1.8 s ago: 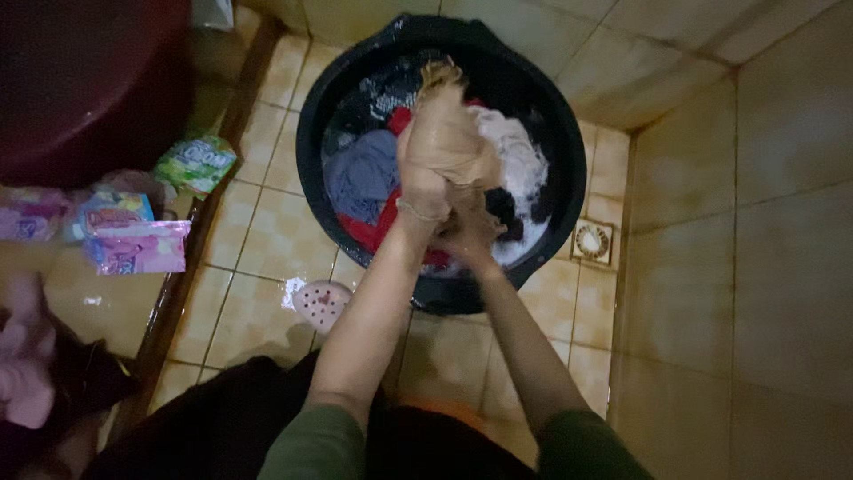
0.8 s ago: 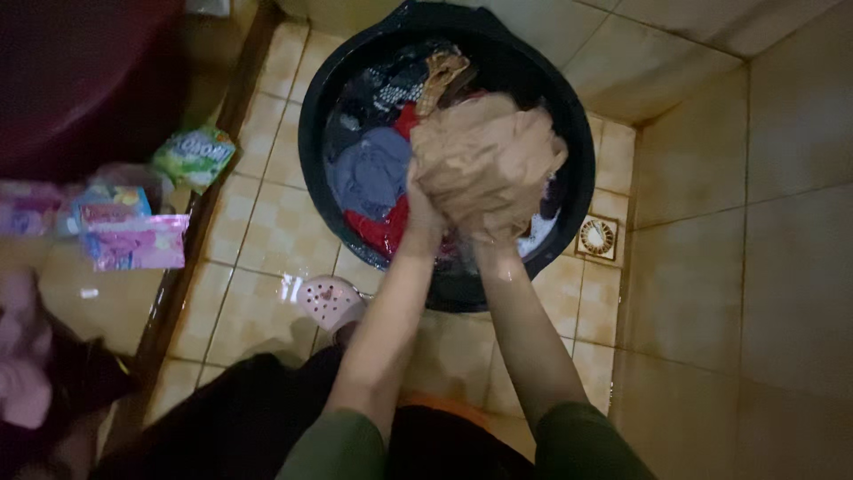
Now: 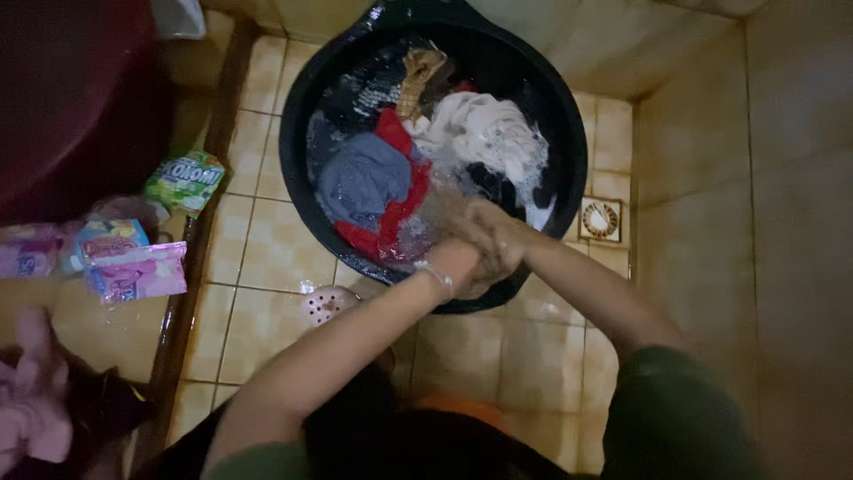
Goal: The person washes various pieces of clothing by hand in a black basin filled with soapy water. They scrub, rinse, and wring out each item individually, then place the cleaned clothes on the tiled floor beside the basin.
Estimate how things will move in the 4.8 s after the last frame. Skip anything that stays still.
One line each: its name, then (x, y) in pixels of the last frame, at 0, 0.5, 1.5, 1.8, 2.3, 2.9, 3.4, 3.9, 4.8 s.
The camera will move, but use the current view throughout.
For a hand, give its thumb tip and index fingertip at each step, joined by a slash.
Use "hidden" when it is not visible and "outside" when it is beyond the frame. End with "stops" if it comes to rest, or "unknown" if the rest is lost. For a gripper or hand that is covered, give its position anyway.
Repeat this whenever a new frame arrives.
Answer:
tan brown garment: (477, 243) (422, 210) outside (37, 352) (82, 335) stops
beige garment: hidden hidden hidden hidden hidden hidden hidden (475, 202) (459, 177)
left hand: (480, 272)/(472, 264) (431, 243)/(437, 211) (36, 405)/outside (38, 380)/outside (212, 285)/(213, 264) (392, 311)/(398, 275) (386, 286)/(384, 249) (493, 260)/(410, 191) (422, 146)/(427, 129)
right hand: (456, 236)/(449, 214) (399, 191)/(383, 180) (253, 242)/(230, 219) (431, 204)/(437, 186) (442, 255)/(452, 234) (433, 227)/(441, 209) (448, 242)/(455, 226) (509, 134)/(543, 143) (544, 203)/(555, 176)

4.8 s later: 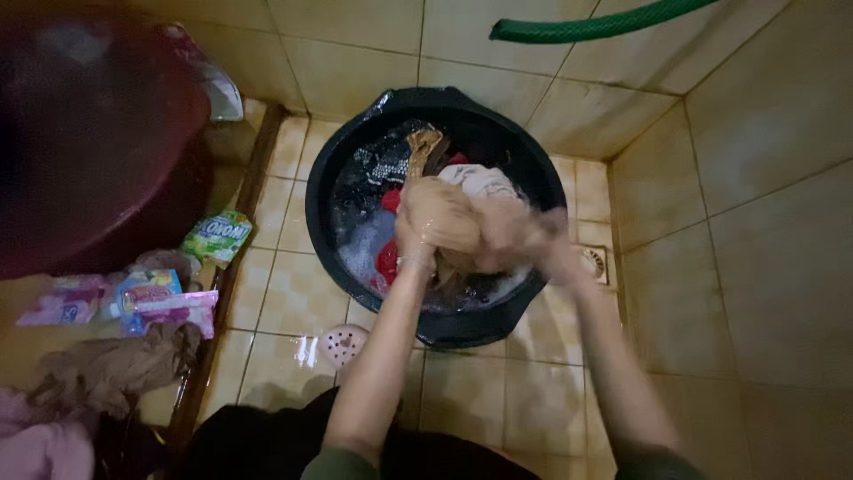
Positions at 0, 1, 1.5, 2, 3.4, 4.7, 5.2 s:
beige garment: (453, 224) (520, 180) (439, 234) (435, 231) (513, 300) outside (38, 417)
left hand: (421, 199)/(426, 186) (423, 258)/(440, 267) (380, 233)/(412, 217) (399, 236)/(411, 221) (523, 337)/(527, 308) outside (133, 389)/(99, 370)
right hand: (526, 245)/(535, 222) (512, 185)/(517, 167) (448, 259)/(453, 241) (449, 250)/(453, 234) (477, 272)/(475, 266) (142, 377)/(74, 377) (469, 310)/(477, 284)

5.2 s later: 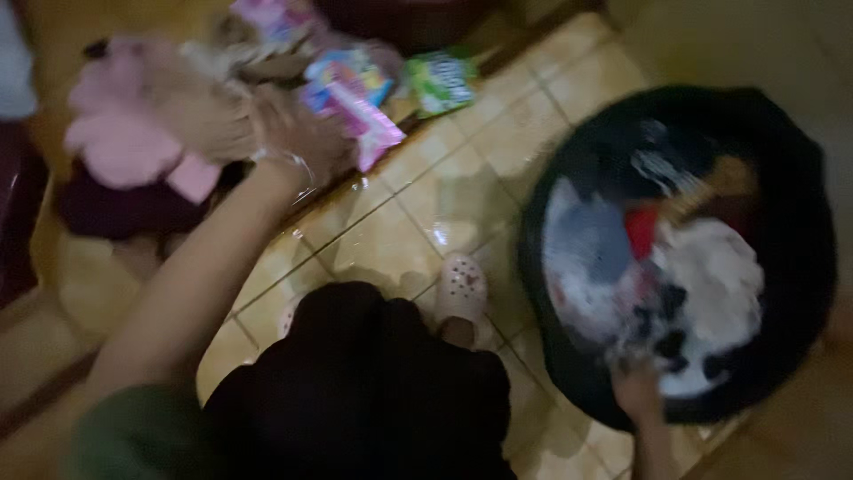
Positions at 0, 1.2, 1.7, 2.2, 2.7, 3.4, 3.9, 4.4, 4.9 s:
white garment: (709, 283) (709, 283) (706, 269) (667, 282) (831, 340) (709, 243) outside (606, 279) (595, 253)
left hand: (335, 165)/(321, 124) (579, 320)/(578, 311) (658, 286)/(692, 248) (592, 324)/(591, 310) outside outside/(852, 240) (677, 281)/(686, 232) (567, 277)/(593, 246) (556, 273)/(585, 250)
right hand: (610, 347)/(637, 332) (621, 347)/(623, 351) (623, 349)/(627, 357) (620, 348)/(621, 352) (623, 340)/(634, 337) (669, 267)/(675, 253) outside (559, 321)/(587, 285) (575, 260)/(581, 247)

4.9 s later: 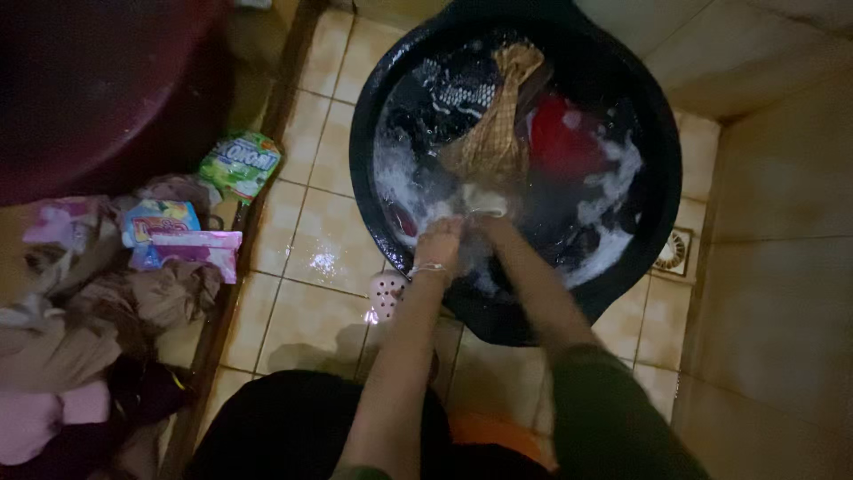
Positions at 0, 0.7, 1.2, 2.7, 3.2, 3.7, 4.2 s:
white garment: (477, 204) (642, 158) (553, 164) (562, 243) (525, 249) (362, 207) outside
left hand: (448, 250)/(457, 214) (539, 179)/(503, 141) (533, 136)/(544, 123) (575, 269)/(579, 251) (606, 242)/(606, 235) (399, 253)/(396, 238) (51, 416)/(39, 396)
right hand: (467, 222)/(465, 206) (777, 133)/(773, 142) (554, 239)/(552, 231) (535, 218)/(532, 220) (520, 180)/(525, 180) (379, 149)/(380, 135) (93, 317)/(18, 317)

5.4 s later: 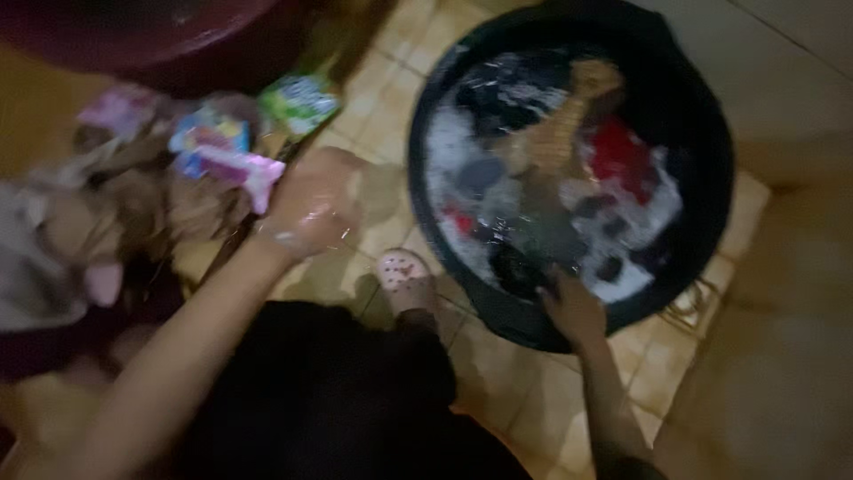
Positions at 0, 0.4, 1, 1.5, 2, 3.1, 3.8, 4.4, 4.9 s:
mustard checkered cloth: (562, 127) (580, 105) (549, 176) (595, 242) (745, 361) (604, 256) (613, 305) (545, 282) (196, 234)
left hand: (354, 203)/(360, 176) (547, 187)/(562, 128) (522, 233)/(523, 214) (621, 237)/(613, 218) outside (550, 202)/(586, 197) (601, 308)/(618, 281) (548, 306)/(562, 272) (258, 260)/(266, 259)
right hand: (539, 289)/(553, 269) (550, 287)/(556, 287) (549, 292)/(557, 295) (546, 282)/(564, 276) (640, 278)/(615, 252) (642, 242)/(614, 216) (576, 273)/(572, 256) (527, 221)/(532, 207) (220, 225)/(181, 201)

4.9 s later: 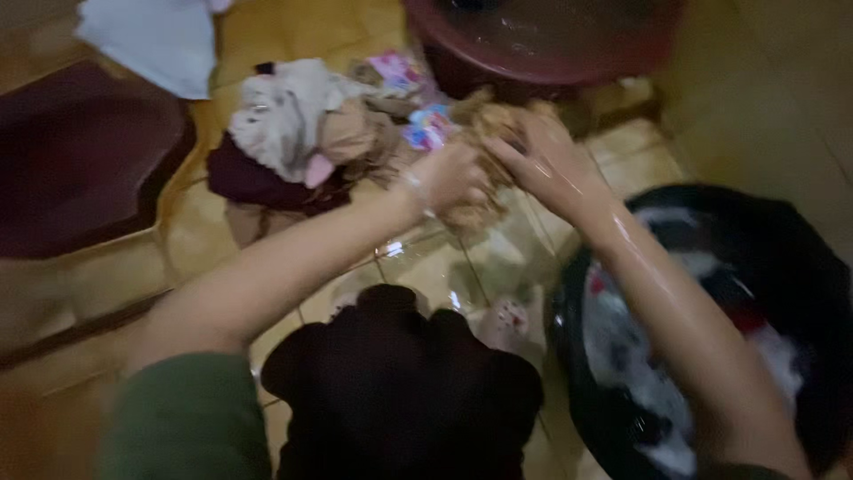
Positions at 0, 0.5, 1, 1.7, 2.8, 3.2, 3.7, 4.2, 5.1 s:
mustard checkered cloth: (490, 149) (309, 87) (330, 69) (428, 91) stops
black garment: hidden hidden hidden (612, 359) (607, 325) (580, 334) (650, 328) (810, 401) (699, 354)
left hand: (462, 197)/(462, 201) (344, 121)/(333, 88) (371, 123)/(376, 69) (523, 271)/(539, 250) (580, 308)/(584, 291) (567, 339)/(556, 323) (585, 354)/(612, 277) (690, 308)/(704, 290) (623, 337)/(633, 337)
right hand: (500, 154)/(496, 125) (480, 219)/(473, 165) (604, 366)/(638, 351) (604, 359)/(615, 360) (615, 338)/(660, 328) (557, 340)/(563, 339) (680, 357)/(697, 335) outside (738, 368)/(775, 380)

